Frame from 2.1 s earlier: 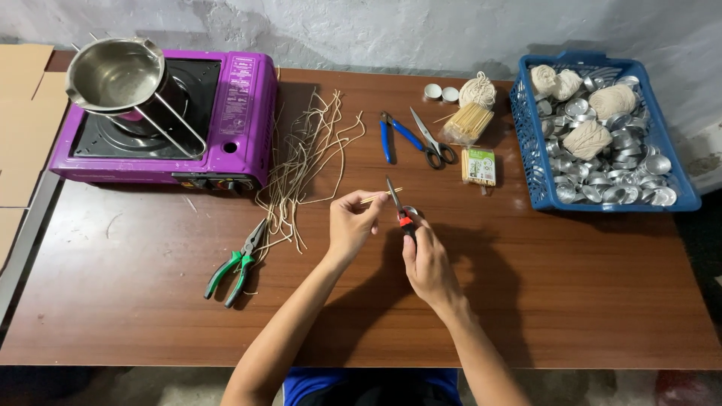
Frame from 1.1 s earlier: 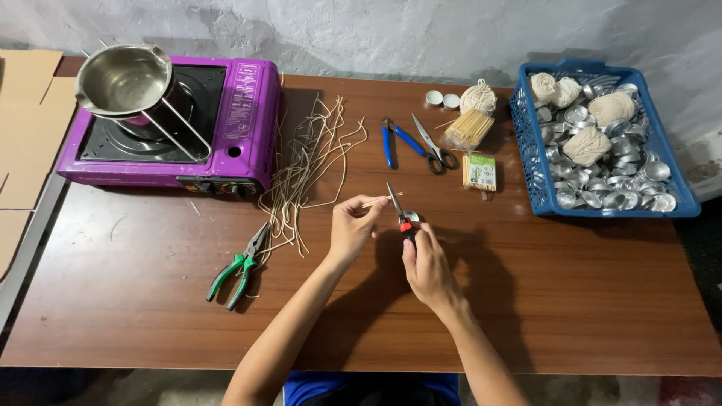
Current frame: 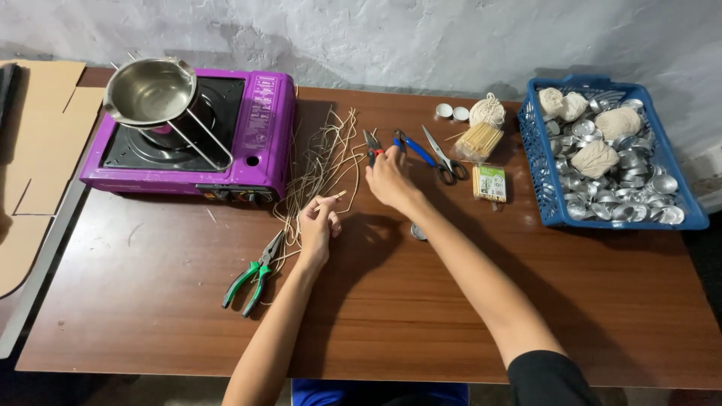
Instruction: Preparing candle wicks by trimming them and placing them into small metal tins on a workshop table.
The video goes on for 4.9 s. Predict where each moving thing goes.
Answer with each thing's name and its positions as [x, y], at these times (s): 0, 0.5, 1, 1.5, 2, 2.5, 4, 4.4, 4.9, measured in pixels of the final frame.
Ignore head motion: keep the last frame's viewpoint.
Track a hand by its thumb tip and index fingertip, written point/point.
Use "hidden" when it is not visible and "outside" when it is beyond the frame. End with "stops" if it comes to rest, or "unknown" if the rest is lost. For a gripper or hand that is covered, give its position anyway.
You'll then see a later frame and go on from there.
blue-handled cutters: [406, 142] [398, 141] [417, 152] [434, 231] [424, 229] [421, 232] [445, 170] [411, 144] [404, 144]
small wooden stick: [334, 198] [341, 201] [352, 200] [392, 200] [399, 201] [403, 203] [372, 202] stops
left hand: [333, 199]/[338, 202] [341, 201]/[340, 205] [355, 203]/[352, 199] [395, 204]/[391, 197] [406, 205]/[401, 196] [410, 207]/[406, 200] [372, 207]/[370, 204] [368, 207]/[365, 203] [366, 202]/[368, 203]
right hand: [367, 171]/[380, 166] [394, 165]/[415, 146] [412, 168]/[418, 161] [449, 237]/[415, 238] [408, 235]/[392, 237] [424, 238]/[405, 246] [443, 175]/[447, 177] [422, 145]/[425, 144] [407, 153]/[403, 147]

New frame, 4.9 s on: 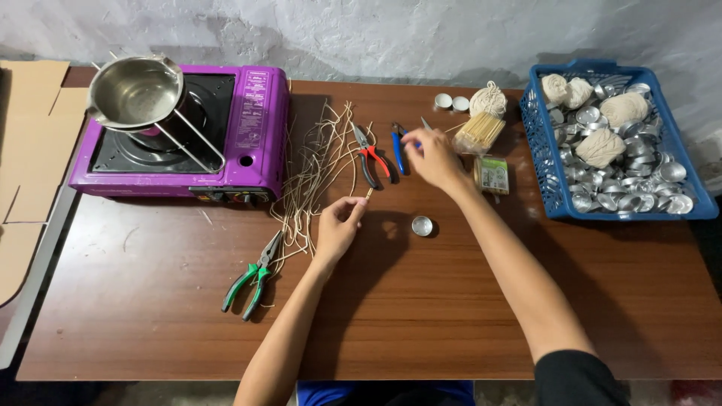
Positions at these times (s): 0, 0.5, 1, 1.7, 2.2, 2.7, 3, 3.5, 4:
black-handled scissors: [428, 126] [428, 126] [428, 126] [446, 155] [453, 160] [465, 181] [472, 192] stops
small wooden stick: [367, 197] [388, 215] [381, 224] stops
left hand: [365, 201]/[367, 201] [385, 218]/[386, 215] [374, 225]/[369, 222] [332, 210]/[325, 207] [333, 204]/[336, 194] [352, 196]/[336, 191] [349, 188]/[338, 182] [327, 206]/[321, 199] [347, 195]/[340, 178]
right hand: [406, 147]/[402, 142] [392, 219]/[392, 212] [427, 185]/[430, 179] [445, 167]/[453, 157] [459, 170]/[461, 158] [464, 197]/[458, 181] [471, 207]/[468, 196] [472, 206]/[467, 198] [470, 210]/[462, 196]

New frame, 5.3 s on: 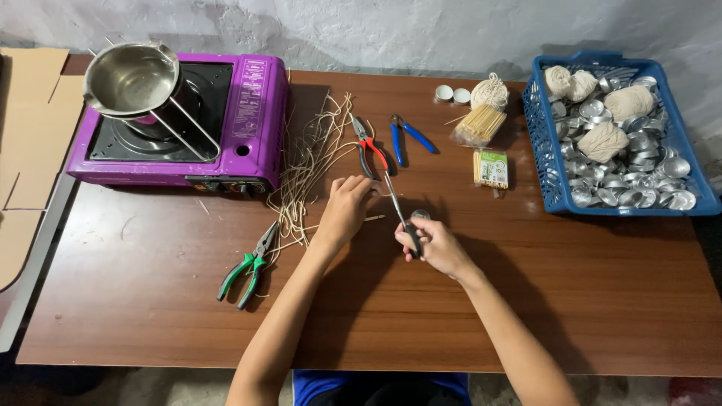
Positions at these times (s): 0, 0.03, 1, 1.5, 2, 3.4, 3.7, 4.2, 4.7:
black-handled scissors: [403, 219] [403, 219] [402, 224] [401, 227] [401, 224] [454, 175] [459, 180] stops
small wooden stick: [372, 218] [372, 218] [372, 218] [372, 218] [372, 218] [372, 218] [374, 216] [359, 209] [410, 204]
long wick string: [377, 195] [377, 195] [384, 200] [385, 201] [384, 199] [340, 199] stops
short wick piece: hidden hidden hidden hidden [390, 202] [390, 202] [390, 202] [380, 201] [438, 227]
left hand: [379, 195]/[377, 193] [379, 196]/[377, 194] [384, 200]/[382, 201] [382, 198]/[380, 202] [382, 198]/[385, 200] [372, 223]/[367, 212] [370, 220]/[367, 217] [364, 201]/[362, 192] [394, 191]/[395, 188]
right hand: [395, 236]/[396, 235] [394, 237]/[396, 235] [390, 242]/[395, 243] [394, 247]/[396, 249] [394, 245]/[396, 246] [460, 191]/[461, 188] [413, 188]/[412, 187] [382, 193]/[382, 191] [421, 206]/[419, 198]

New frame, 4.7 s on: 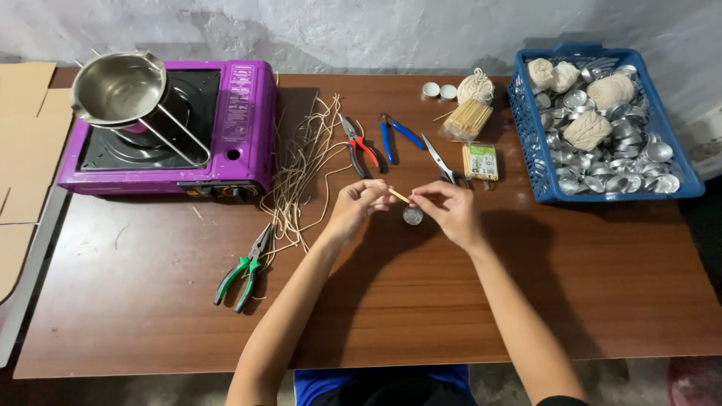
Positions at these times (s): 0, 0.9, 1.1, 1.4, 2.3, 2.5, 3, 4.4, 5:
left hand: [385, 186]/[386, 184] [393, 195]/[395, 193] [393, 197]/[395, 194] [394, 199]/[395, 199] [401, 207]/[402, 206] [397, 206]/[397, 205] [397, 206]/[398, 207] stops
right hand: [412, 200]/[410, 192] [415, 199]/[414, 198] [415, 199]/[415, 200] [418, 201]/[417, 203] [413, 203]/[415, 197] [410, 204]/[410, 199] [404, 205]/[407, 200] stops

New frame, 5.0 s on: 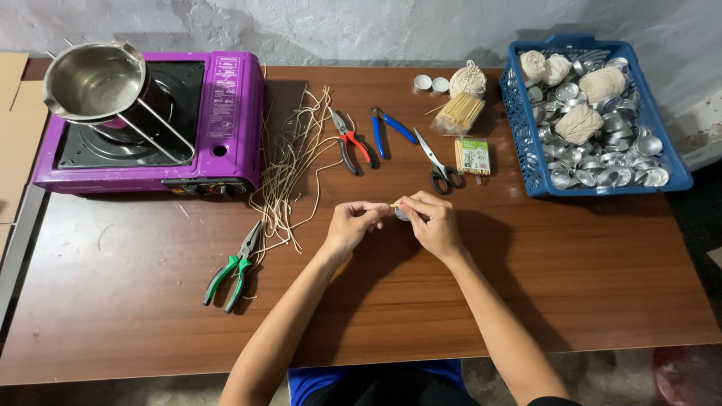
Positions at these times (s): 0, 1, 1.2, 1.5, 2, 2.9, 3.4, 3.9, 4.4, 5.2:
small wooden stick: [394, 205] [395, 203] [397, 203] [399, 203] [406, 205] [405, 208] [406, 208] [406, 208] [406, 209] [419, 207]
small metal tin: [402, 212] [402, 212] [402, 212] [402, 212] [402, 212] [402, 212] [402, 212] [402, 212] [402, 212] [422, 209]
short wick piece: [397, 206] [400, 205] [401, 205] [402, 204] [407, 207] [407, 209] [407, 210] [407, 208] [408, 209] [423, 207]
left hand: [391, 207]/[390, 208] [389, 204]/[390, 212] [390, 204]/[389, 212] [390, 203]/[388, 208] [394, 208]/[395, 210] [391, 215]/[391, 213] [390, 215]/[389, 213] [391, 216]/[388, 212] [392, 217]/[388, 212] [368, 204]/[358, 204]
right hand: [401, 203]/[396, 200] [401, 204]/[397, 200] [405, 202]/[400, 200] [407, 204]/[404, 199] [421, 207]/[420, 202] [419, 209]/[415, 207] [419, 210]/[416, 207] [418, 209]/[416, 206] [420, 212]/[419, 202] [422, 223]/[424, 200]

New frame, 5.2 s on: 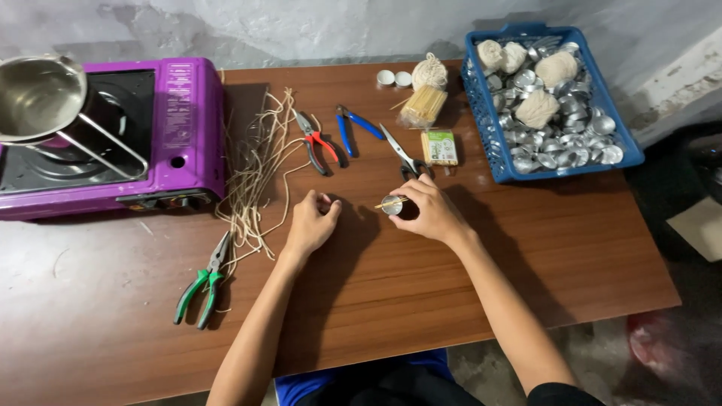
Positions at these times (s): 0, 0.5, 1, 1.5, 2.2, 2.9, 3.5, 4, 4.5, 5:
small wooden stick: [389, 203] [473, 202] [487, 199] [496, 196] [496, 196] [496, 196] [496, 196] [496, 196] [496, 196] hidden
small metal tin: [391, 205] [474, 204] [488, 201] [494, 198] [494, 198] [494, 198] [494, 198] [494, 198] [494, 198] hidden
small metal tin: hidden hidden hidden hidden [613, 123] [598, 121] [472, 189] [382, 219] [366, 221] [359, 222]
short wick piece: [393, 203] [476, 202] [488, 199] [496, 196] [496, 196] [496, 196] [496, 196] [496, 196] [496, 196] hidden
left hand: [338, 204]/[328, 205] [343, 204]/[336, 204] [345, 205]/[338, 205] [345, 206]/[338, 205] [368, 209]/[362, 215] [426, 205]/[427, 198] [387, 206]/[388, 199] [374, 241]/[374, 203] [364, 236]/[358, 211] [361, 238]/[354, 211]
right hand: [392, 219]/[391, 196] [473, 219]/[474, 195] [486, 216]/[489, 192] [489, 221]/[498, 190] [608, 125]/[626, 117] [585, 126]/[600, 112] [469, 204]/[468, 178] [386, 234]/[382, 196] [382, 231]/[380, 202] [451, 176]/[452, 169]

